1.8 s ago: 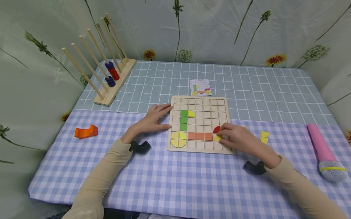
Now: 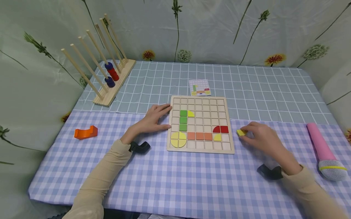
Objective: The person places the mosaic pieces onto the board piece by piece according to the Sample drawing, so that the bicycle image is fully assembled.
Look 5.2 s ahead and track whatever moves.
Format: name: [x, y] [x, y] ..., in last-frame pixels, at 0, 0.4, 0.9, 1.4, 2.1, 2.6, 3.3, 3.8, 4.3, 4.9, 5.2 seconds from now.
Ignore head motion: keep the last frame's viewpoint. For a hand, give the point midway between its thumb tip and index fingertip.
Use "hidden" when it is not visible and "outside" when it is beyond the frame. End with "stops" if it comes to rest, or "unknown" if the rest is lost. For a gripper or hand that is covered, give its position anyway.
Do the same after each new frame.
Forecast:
yellow mosaic piece: [241, 133] [231, 136] [227, 137] stops
yellow quarter-circle mosaic piece: [263, 140] [263, 140] [263, 140] [263, 140] [263, 140] [263, 139] [264, 143] [264, 145] [251, 147] [229, 147] [227, 147]
right hand: [241, 135] [231, 139] [225, 139] [224, 139] [250, 138] [264, 141] [264, 146] [263, 148] [250, 150] [228, 149] [225, 149]

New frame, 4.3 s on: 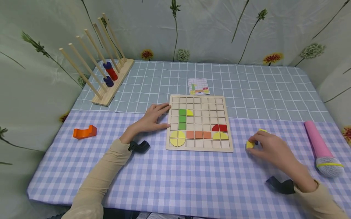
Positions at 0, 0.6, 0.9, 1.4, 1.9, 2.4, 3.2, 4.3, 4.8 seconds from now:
yellow quarter-circle mosaic piece: [250, 145] [228, 145] [226, 145] stops
yellow quarter-circle mosaic piece: [263, 130] [263, 130] [263, 130] [263, 130] [263, 131] [262, 132] [262, 133] [232, 140] [218, 144]
right hand: [249, 148] [227, 148] [224, 147] [222, 146] [243, 138] [260, 133] [261, 136] [232, 143] [217, 145]

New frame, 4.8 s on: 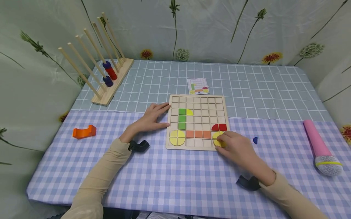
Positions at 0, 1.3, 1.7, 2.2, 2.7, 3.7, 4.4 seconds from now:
blue semicircle mosaic piece: [255, 141] hidden [255, 140] [256, 139] [248, 136] [213, 138] [198, 141]
right hand: [217, 145] [226, 142] [251, 141] [257, 143] [249, 139] [214, 141] [198, 143]

